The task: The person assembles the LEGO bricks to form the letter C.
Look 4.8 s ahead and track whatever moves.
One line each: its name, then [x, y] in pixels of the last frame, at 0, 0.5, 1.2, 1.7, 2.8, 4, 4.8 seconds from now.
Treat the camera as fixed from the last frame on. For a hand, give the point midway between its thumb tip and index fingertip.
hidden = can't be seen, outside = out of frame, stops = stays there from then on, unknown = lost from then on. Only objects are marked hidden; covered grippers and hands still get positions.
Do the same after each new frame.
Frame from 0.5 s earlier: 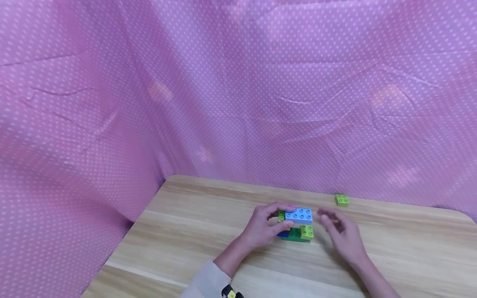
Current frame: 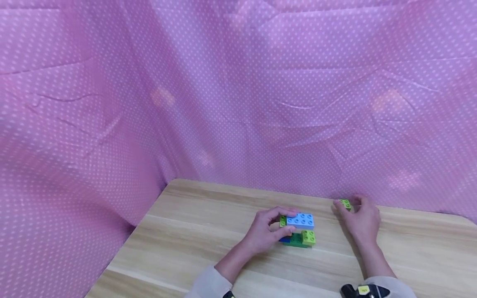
small lime green brick: [346, 204] [335, 207] [317, 229] [314, 227] [311, 230] [311, 230] [312, 222]
right hand: [341, 200] [330, 206] [310, 228] [307, 226] [305, 219] [307, 216] [305, 214]

